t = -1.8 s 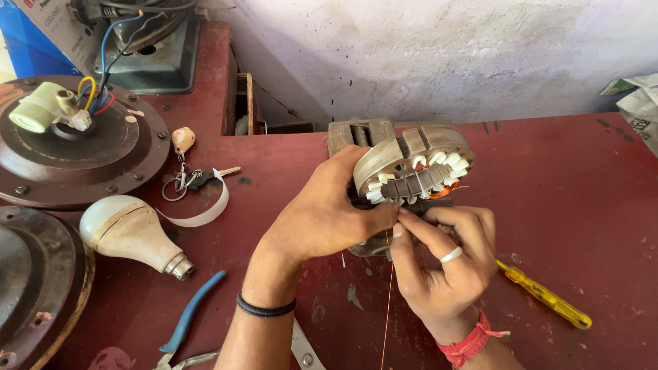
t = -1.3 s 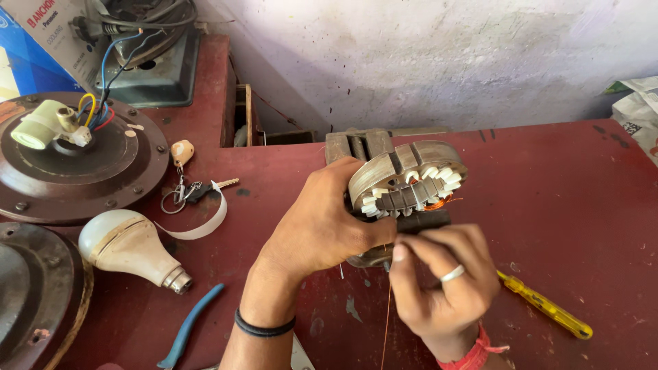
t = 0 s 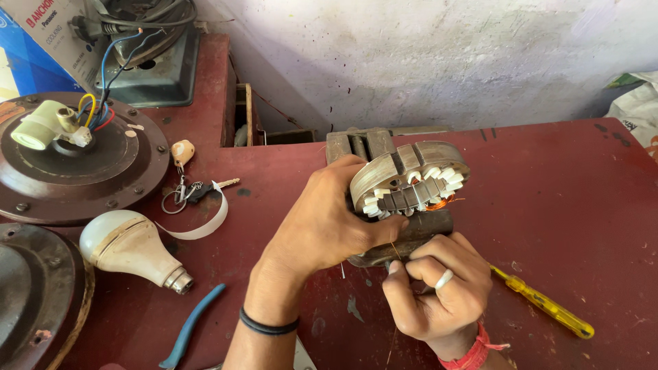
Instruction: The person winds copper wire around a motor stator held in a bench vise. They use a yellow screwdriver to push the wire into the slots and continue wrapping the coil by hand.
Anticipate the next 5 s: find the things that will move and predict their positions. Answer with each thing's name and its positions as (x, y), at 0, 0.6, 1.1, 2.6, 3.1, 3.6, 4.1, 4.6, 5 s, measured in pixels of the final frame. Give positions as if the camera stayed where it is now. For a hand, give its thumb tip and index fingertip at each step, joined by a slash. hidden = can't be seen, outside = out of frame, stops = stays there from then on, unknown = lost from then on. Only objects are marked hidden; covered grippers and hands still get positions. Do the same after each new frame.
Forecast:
thin copper wire: (398, 263) (395, 280) (415, 281) (395, 286) (393, 287) (375, 263) (378, 264) (382, 271) (390, 310)
left hand: (399, 228)/(389, 191) (385, 238)/(384, 197) (386, 228)/(383, 197) (384, 223)/(395, 180) (385, 225)/(392, 189) (382, 225)/(395, 182) (384, 226)/(397, 183) (383, 226)/(395, 178) (392, 224)/(392, 180)
right hand: (399, 264)/(416, 283) (407, 247)/(402, 237) (401, 261)/(403, 252) (401, 247)/(398, 236) (396, 257)/(406, 226) (373, 267)/(398, 224) (373, 265)/(398, 220) (381, 274)/(393, 273) (397, 284)/(389, 273)

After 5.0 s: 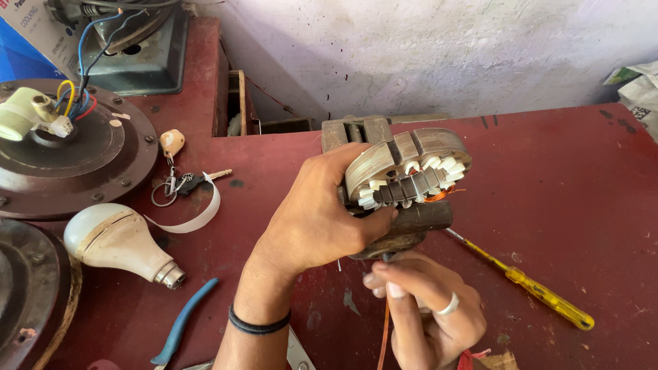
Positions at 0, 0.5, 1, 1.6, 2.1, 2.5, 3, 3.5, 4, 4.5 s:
thin copper wire: (388, 303) (435, 270) (429, 272) (479, 250) (422, 226) (421, 264) (426, 270) (421, 273) (396, 282) (391, 253)
left hand: (390, 214)/(390, 168) (390, 213)/(388, 172) (388, 212)/(392, 151) (388, 217)/(390, 170) (400, 232)/(387, 182) (388, 221)/(393, 160) (362, 194)/(353, 159) (429, 283)/(375, 314) (396, 249)/(371, 280) (386, 238)/(363, 251)
right hand: (394, 276)/(386, 265) (414, 248)/(418, 229) (411, 251)/(415, 244) (462, 232)/(476, 227) (421, 222)/(435, 221) (395, 228)/(402, 207) (399, 231)/(417, 226) (401, 248)/(411, 217) (411, 248)/(413, 229) (386, 255)/(393, 247)

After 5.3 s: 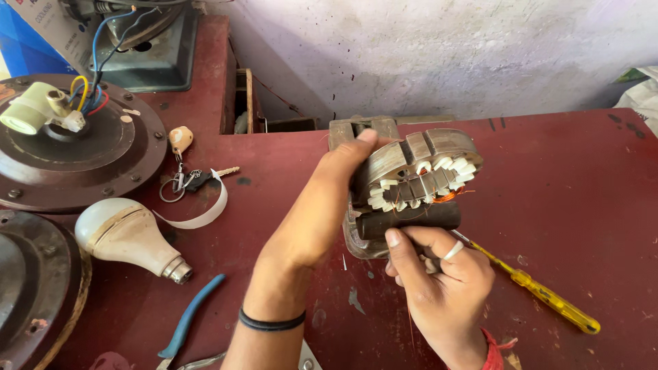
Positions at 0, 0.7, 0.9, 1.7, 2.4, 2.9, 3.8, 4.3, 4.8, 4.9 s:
thin copper wire: (397, 236) (390, 228) (397, 254) (394, 228) (391, 237) (397, 269) (387, 252) (388, 248) (388, 275) (388, 276)
left hand: (364, 133)/(407, 155) (352, 136)/(388, 163) (359, 136)/(392, 163) (360, 129)/(374, 173) (359, 138)/(387, 173) (400, 220)/(391, 179) (403, 219)/(394, 183) (401, 217)/(395, 173) (400, 214)/(400, 162) (400, 214)/(400, 171)
right hand: (394, 235)/(394, 235) (396, 234)/(404, 225) (411, 229)/(433, 210) (393, 226)/(407, 205) (391, 229)/(404, 211) (392, 231)/(410, 217) (387, 255)/(394, 260) (397, 249)/(405, 238) (409, 230)/(417, 209) (409, 230)/(415, 211)

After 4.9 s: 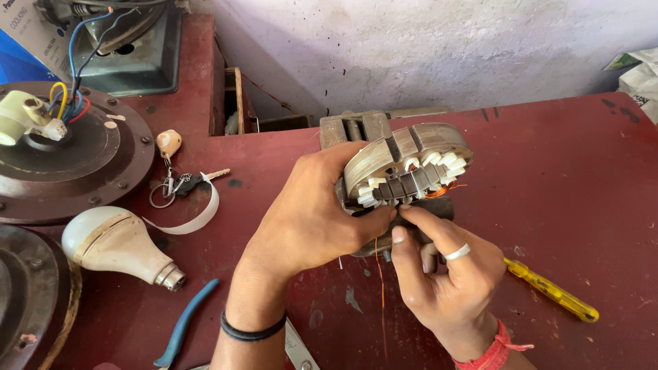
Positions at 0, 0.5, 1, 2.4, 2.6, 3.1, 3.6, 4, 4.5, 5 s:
thin copper wire: (380, 275) (380, 278) (385, 246) (363, 302) (356, 292) (426, 273) (473, 237) (509, 244) (466, 238) (424, 267)
left hand: (390, 212)/(389, 168) (391, 211)/(391, 162) (389, 206)/(387, 169) (393, 219)/(391, 162) (387, 223)/(397, 172) (382, 215)/(391, 163) (387, 213)/(387, 174) (386, 213)/(380, 179) (384, 222)/(388, 162) (409, 306)/(359, 306)
right hand: (401, 227)/(406, 208) (394, 232)/(399, 227) (384, 249)/(392, 259) (336, 346)/(347, 337) (374, 260)/(370, 251) (398, 226)/(406, 215) (461, 217)/(473, 214) (500, 218)/(508, 219) (429, 212)/(442, 208) (415, 217)/(424, 211)

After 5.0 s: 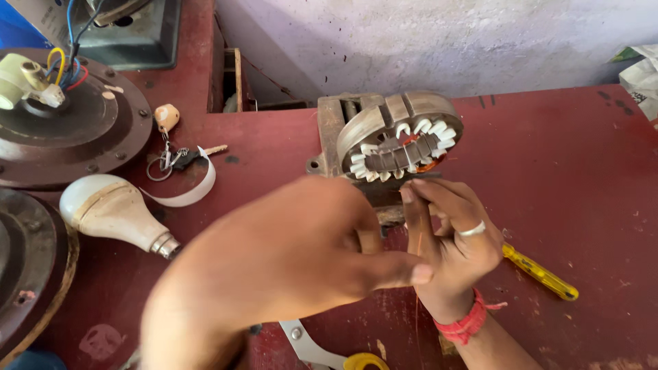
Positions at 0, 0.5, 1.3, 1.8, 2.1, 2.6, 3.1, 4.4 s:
thin copper wire: (416, 236) (393, 263) (393, 222) (394, 221) (408, 253) (407, 259) (407, 257) (415, 263)
left hand: (400, 266)/(353, 267) (386, 248)/(368, 257) (309, 134)/(318, 134) (345, 175)/(397, 127) (346, 191)/(400, 137) (350, 196)/(407, 143) (345, 189)/(401, 139) (342, 183)/(395, 158)
right hand: (410, 190)/(419, 183) (413, 189)/(421, 180) (390, 209)/(389, 216) (384, 201)/(382, 219) (396, 198)/(395, 226) (395, 195)/(396, 227) (398, 194)/(395, 223) (392, 194)/(394, 209)

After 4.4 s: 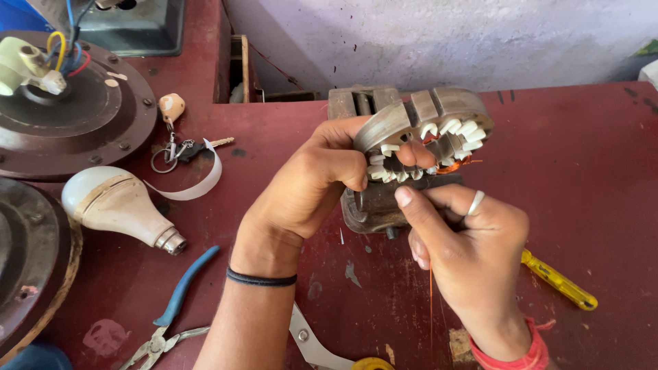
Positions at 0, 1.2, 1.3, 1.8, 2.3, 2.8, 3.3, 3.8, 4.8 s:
thin copper wire: (430, 269) (404, 252) (402, 252) (403, 252) (400, 252) (397, 252) (398, 226) (387, 234) (386, 240)
left hand: (354, 183)/(412, 157) (336, 148)/(390, 134) (336, 148)/(387, 137) (336, 145)/(382, 139) (342, 153)/(380, 150) (385, 192)/(404, 134) (401, 190)/(394, 146) (402, 189)/(395, 145) (404, 186)/(405, 137)
right hand: (407, 195)/(408, 211) (413, 195)/(426, 174) (417, 196)/(431, 173) (404, 197)/(417, 177) (405, 196)/(415, 179) (405, 195)/(412, 181) (392, 212)/(409, 203) (384, 227)/(394, 226) (380, 220)/(392, 221)

